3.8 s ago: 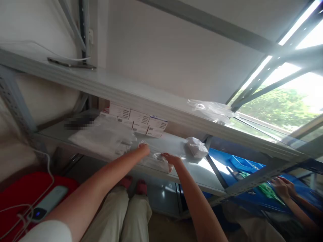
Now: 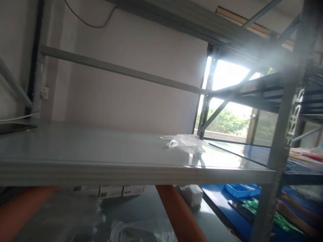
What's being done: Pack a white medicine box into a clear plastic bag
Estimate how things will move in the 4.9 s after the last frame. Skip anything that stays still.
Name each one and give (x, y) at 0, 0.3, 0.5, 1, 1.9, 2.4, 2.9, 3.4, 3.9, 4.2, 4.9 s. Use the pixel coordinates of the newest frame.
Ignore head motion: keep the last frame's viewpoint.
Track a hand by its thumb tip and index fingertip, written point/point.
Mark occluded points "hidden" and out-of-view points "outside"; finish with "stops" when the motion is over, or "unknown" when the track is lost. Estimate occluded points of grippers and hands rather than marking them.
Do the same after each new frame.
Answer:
white medicine box with blue stripe: hidden (141, 218) (157, 238) (150, 220) (144, 238) (144, 232) (144, 232) (144, 232) (142, 230) (140, 233) (146, 237)
clear plastic bag: (141, 233) (141, 233) (141, 233) (141, 233) (141, 233) outside outside outside outside (145, 236) (149, 240)

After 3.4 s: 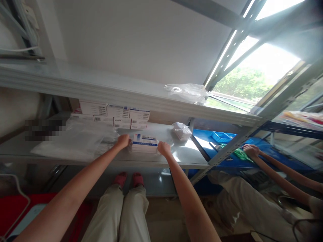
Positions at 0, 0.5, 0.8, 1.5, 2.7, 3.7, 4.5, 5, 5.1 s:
white medicine box with blue stripe: (145, 143) (143, 143) (142, 144) (146, 146) (146, 146) (146, 146) (146, 146) (138, 152) (136, 151)
clear plastic bag: (145, 148) (147, 144) (145, 138) (146, 138) (150, 146) (152, 144) (139, 142) (139, 149) (139, 148)
left hand: (130, 140)/(129, 141) (132, 141)/(133, 139) (133, 128)/(134, 129) (130, 142)/(130, 138) (134, 143)/(134, 145) (140, 140)/(139, 124) (128, 141)/(128, 139) (127, 148)/(127, 149) (128, 148)/(128, 148)
right hand: (159, 145)/(159, 146) (146, 147)/(145, 130) (148, 151)/(144, 134) (161, 139)/(160, 139) (168, 142)/(169, 140) (173, 139)/(170, 135) (161, 139)/(158, 138) (135, 153)/(134, 152) (136, 157)/(132, 147)

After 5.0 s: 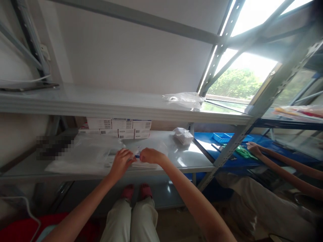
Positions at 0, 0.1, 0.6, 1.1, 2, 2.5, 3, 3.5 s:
white medicine box with blue stripe: (144, 161) (143, 161) (145, 160) (148, 161) (153, 161) stops
left hand: (135, 158)/(134, 159) (136, 158)/(136, 158) (135, 162)/(134, 166) (134, 154)/(133, 158) (145, 138)/(142, 140) (154, 139)/(153, 140) (157, 145)/(158, 144) (147, 145)/(149, 148)
right hand: (143, 163)/(141, 161) (143, 167)/(139, 157) (148, 163)/(139, 149) (147, 156)/(142, 152) (158, 136)/(157, 141) (150, 144)/(153, 146) (148, 146)/(147, 149) (150, 144)/(148, 149)

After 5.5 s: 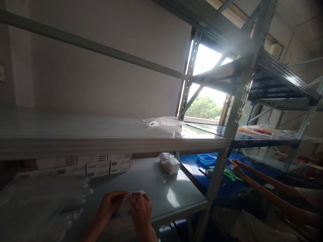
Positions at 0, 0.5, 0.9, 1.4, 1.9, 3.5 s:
white medicine box with blue stripe: (123, 222) (123, 222) (123, 222) (123, 222) (123, 222) (156, 203)
clear plastic bag: (124, 214) (124, 212) (125, 210) (122, 209) (124, 211) (151, 201)
right hand: (137, 197)/(130, 201) (134, 218)/(135, 230) (128, 234)/outside (127, 234)/outside outside/(125, 241) (164, 209)/(163, 204)

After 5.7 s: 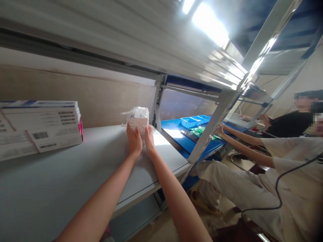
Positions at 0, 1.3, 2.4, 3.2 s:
white medicine box with blue stripe: (138, 125) (141, 129) (145, 124) (144, 124)
right hand: (148, 127)/(146, 124) (154, 129)/(157, 123) (152, 138)/(155, 126) (151, 139)/(154, 128)

